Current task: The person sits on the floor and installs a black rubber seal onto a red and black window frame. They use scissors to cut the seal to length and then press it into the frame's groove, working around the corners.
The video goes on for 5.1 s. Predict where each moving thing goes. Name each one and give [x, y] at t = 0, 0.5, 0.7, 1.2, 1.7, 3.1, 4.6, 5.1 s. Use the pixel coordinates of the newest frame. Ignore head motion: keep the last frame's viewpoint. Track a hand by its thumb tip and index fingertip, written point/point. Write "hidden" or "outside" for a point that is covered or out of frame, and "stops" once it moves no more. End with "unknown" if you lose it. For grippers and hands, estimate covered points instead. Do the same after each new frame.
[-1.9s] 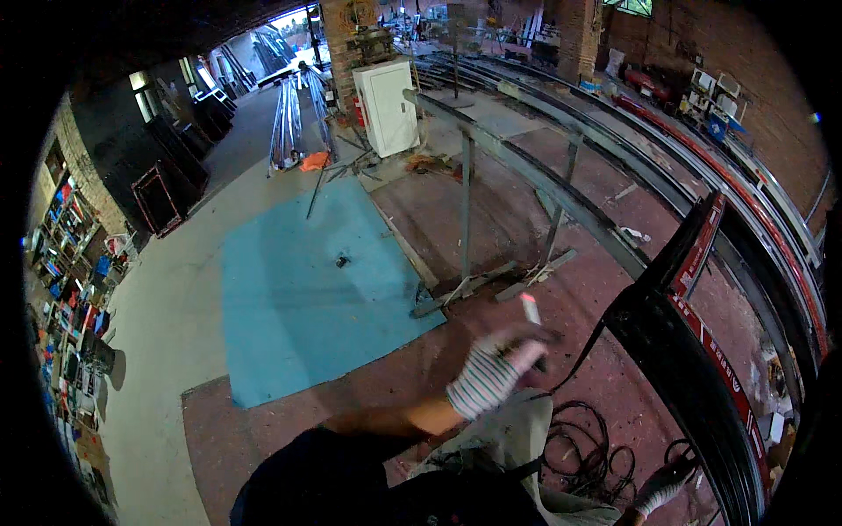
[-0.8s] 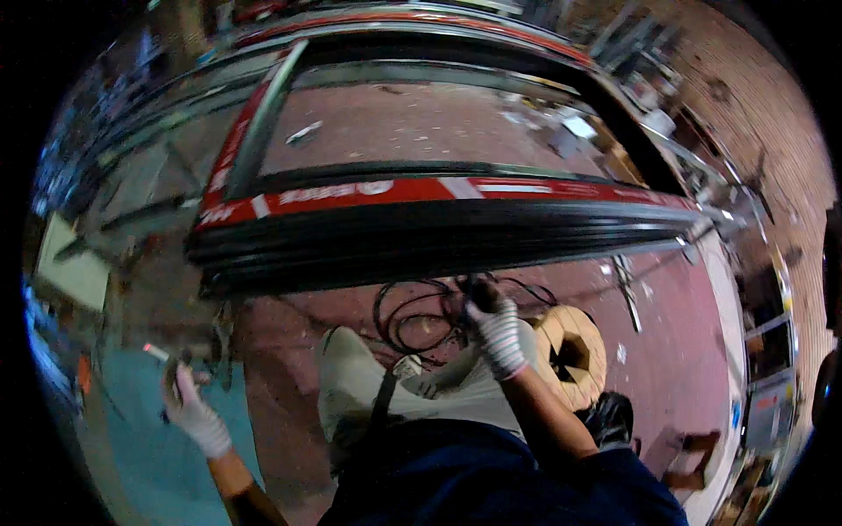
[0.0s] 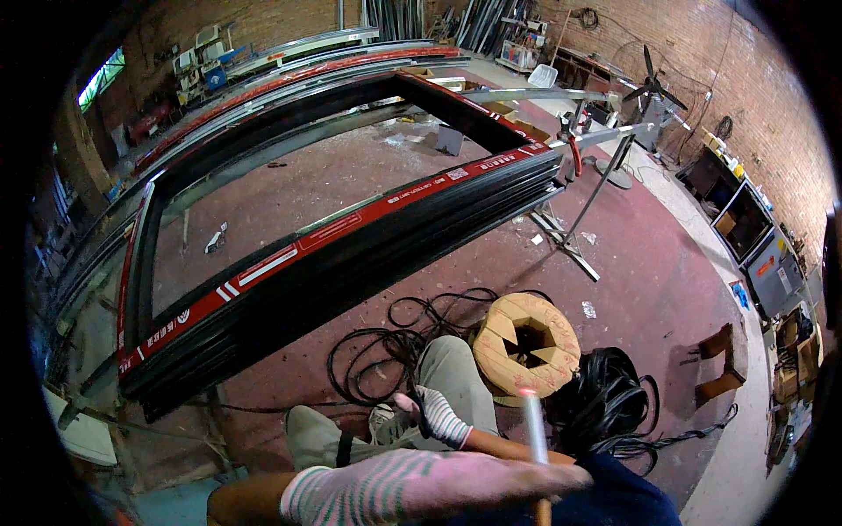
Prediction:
black scissors: [418, 405] [443, 374] [483, 329] [481, 259] [518, 235] [342, 459] [319, 466] [388, 449]
red and black window frame: [335, 250] [335, 250] [335, 250] [353, 252] [407, 242] [340, 288] stops
lit cigarette: [535, 434] [579, 472] stops
black rubber seal offcut: [257, 409] [257, 409] [257, 409] [257, 409] hidden [263, 433] [261, 439] [234, 468]
left hand: [491, 487]/[563, 471] [507, 487]/[460, 448] [185, 337]/[179, 286] [189, 369]/[168, 339] [194, 371]/[191, 340] [228, 453]/[235, 444] [228, 450]/[237, 444] [198, 449]/[207, 448]
right hand: [395, 396]/[408, 405] [428, 380]/[425, 384] [441, 340]/[442, 331] [439, 259]/[448, 258] [504, 231]/[502, 242] [349, 515]/[361, 492] [311, 512]/[345, 493] [389, 501]/[386, 462]

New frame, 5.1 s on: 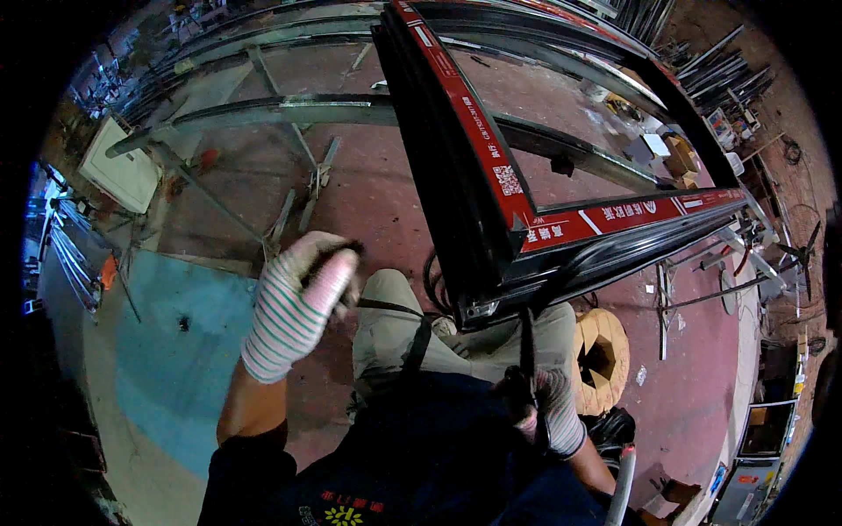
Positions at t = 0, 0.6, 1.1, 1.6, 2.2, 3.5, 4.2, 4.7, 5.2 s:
black scissors: [528, 371] [614, 362] [625, 349] [622, 350] [636, 360] [627, 353] [642, 341] [653, 330] [662, 325]
black rubber seal offcut: [375, 304] [282, 352] [409, 323] stops
black rubber seal strip: [592, 255] [592, 255] [592, 255] [592, 255] [604, 242] [576, 244] [639, 253] stops
left hand: [344, 257]/[349, 262] [178, 325]/[181, 334] [283, 351]/[273, 340] [436, 240]/[484, 223] [602, 310]/[606, 296] [672, 307]/[671, 292] [713, 276]/[704, 262] [714, 266]/[702, 259] [717, 269]/[710, 260]
right hand: [497, 421]/[506, 380] [611, 365]/[577, 363] [628, 344]/[597, 345] [616, 352]/[591, 351] [617, 370]/[597, 358] [622, 357]/[594, 354] [642, 362]/[604, 346] [655, 356]/[619, 347] [668, 359]/[620, 337]

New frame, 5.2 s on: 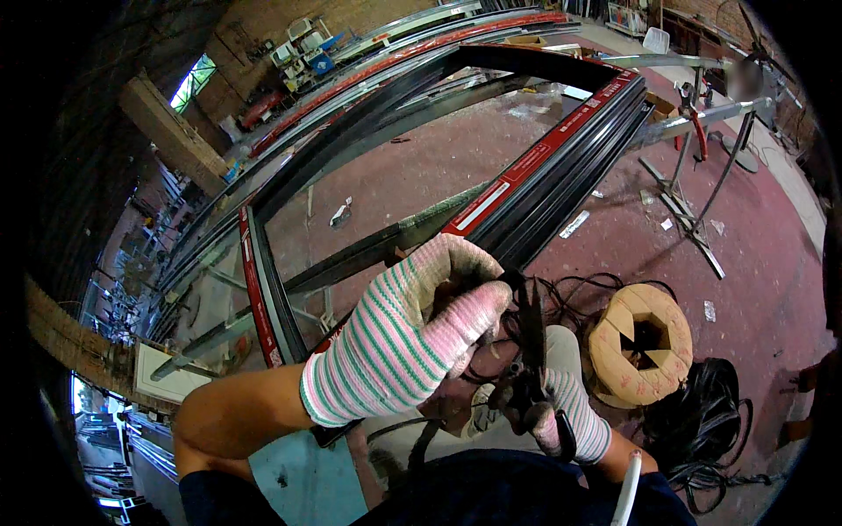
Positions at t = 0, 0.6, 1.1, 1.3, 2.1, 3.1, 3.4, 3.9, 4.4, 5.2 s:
black scissors: [531, 368] [528, 369] [531, 375] [523, 370] [516, 377] [560, 398] [559, 367] [490, 375] [475, 375] [471, 381]
black rubber seal strip: [512, 280] [507, 286] [507, 287] [501, 279] [479, 287] [447, 399] [464, 302] [436, 296] [423, 291] [416, 299]
left hand: [499, 295]/[496, 283] [497, 305]/[491, 299] [495, 297]/[489, 300] [493, 288]/[483, 290] [464, 299]/[468, 287] [418, 402]/[422, 387] [433, 325]/[433, 308] [403, 312]/[397, 292] [402, 312]/[396, 300] [395, 322]/[398, 342]
right hand: [518, 421]/[491, 400] [532, 421]/[488, 396] [538, 429]/[498, 415] [522, 428]/[483, 404] [513, 425]/[482, 415] [581, 427]/[556, 424] [539, 387]/[524, 399] [470, 419]/[449, 399] [462, 430]/[443, 404] [455, 433]/[451, 412]

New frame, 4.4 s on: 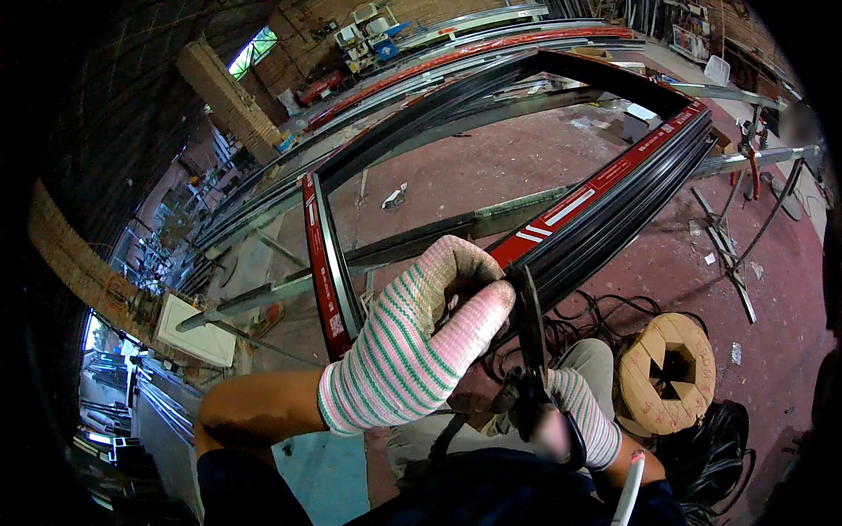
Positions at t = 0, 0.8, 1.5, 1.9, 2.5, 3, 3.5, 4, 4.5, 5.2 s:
black scissors: [534, 368] [533, 372] [538, 376] [539, 379] [535, 380] [529, 377] [519, 376] [515, 373] [512, 373] [543, 388]
black rubber seal strip: [514, 276] [511, 283] [510, 288] [511, 288] [511, 291] [503, 289] [503, 286] [501, 283] [501, 283] [490, 322]
left hand: [501, 291]/[494, 280] [493, 300]/[490, 321] [500, 303]/[496, 323] [500, 305]/[501, 323] [507, 319]/[506, 325] [485, 312]/[491, 323] [483, 313]/[487, 319] [481, 308]/[490, 319] [487, 304]/[494, 317] [407, 353]/[449, 348]
right hand: [512, 421]/[498, 393] [515, 420]/[505, 402] [517, 420]/[504, 401] [522, 420]/[503, 402] [512, 427]/[497, 403] [509, 423]/[502, 408] [494, 432]/[491, 402] [487, 428]/[488, 400] [486, 423]/[480, 409] [511, 430]/[504, 418]

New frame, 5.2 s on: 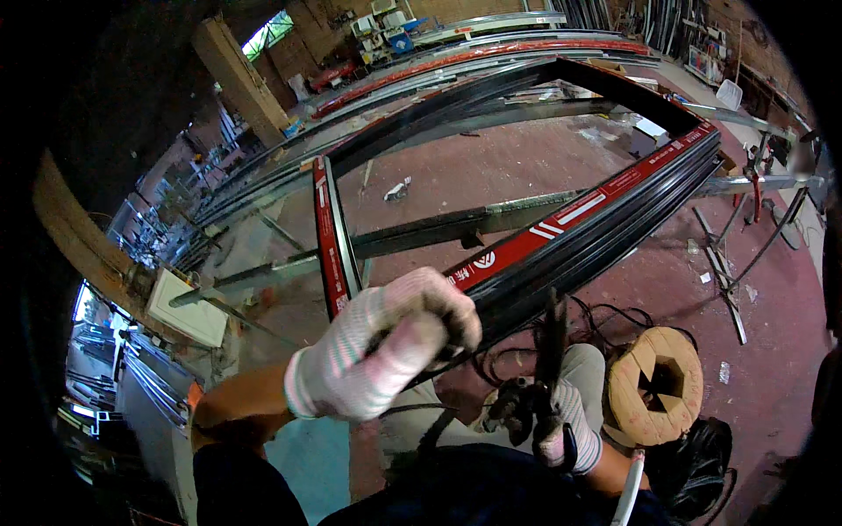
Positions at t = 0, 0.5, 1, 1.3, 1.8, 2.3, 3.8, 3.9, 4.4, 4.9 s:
black scissors: [545, 381] [550, 373] [513, 306] [516, 280] [462, 264] stops
black rubber seal strip: [493, 316] [500, 338] [500, 338] [500, 338] [500, 338] [458, 377] [401, 361] [398, 367] [398, 367] [390, 367]
left hand: [432, 328]/[462, 332] [256, 363]/[297, 353] [362, 388]/[369, 382] [400, 395]/[404, 386] [421, 405]/[421, 398] stops
right hand: [507, 424]/[500, 412] [532, 380]/[544, 381] [503, 340]/[508, 331] [509, 337]/[514, 327] [503, 410]/[495, 393] [450, 355]/[410, 361] [364, 366]/[358, 300] [361, 373]/[355, 297] [375, 377]/[350, 304] [367, 374]/[348, 291]

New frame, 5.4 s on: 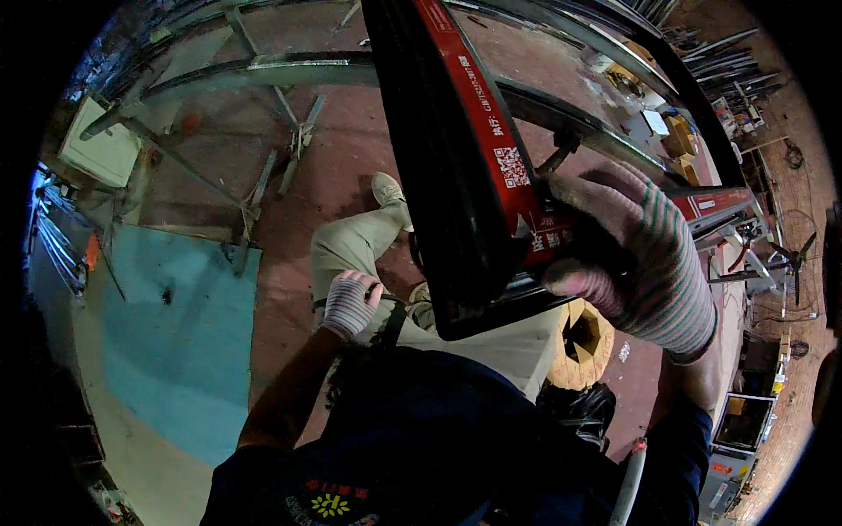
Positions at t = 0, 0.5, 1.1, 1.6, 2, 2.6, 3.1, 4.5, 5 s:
red and black window frame: [687, 210] [687, 210] [687, 210] [687, 210] [687, 210] [637, 214] [659, 208] [712, 232] [722, 238]
black rubber seal strip: [533, 285] [552, 275] [574, 272] [596, 263] [607, 258] [633, 233] [633, 233] [633, 233] hidden
left hand: [378, 286]/[373, 284] [378, 286]/[373, 283] [377, 288]/[372, 283] [365, 282]/[367, 276] [355, 276]/[362, 274] [283, 227]/[292, 220] [416, 8]/[435, 7] [562, 331]/[594, 208] [617, 314]/[640, 219]
right hand: [548, 302]/[553, 176] [582, 291]/[574, 176] [612, 276]/[605, 177] [634, 273]/[624, 176] [645, 261]/[637, 176] [707, 214]/[712, 175] [705, 189]/[697, 178] [668, 282]/[660, 265] [655, 353]/[666, 312]

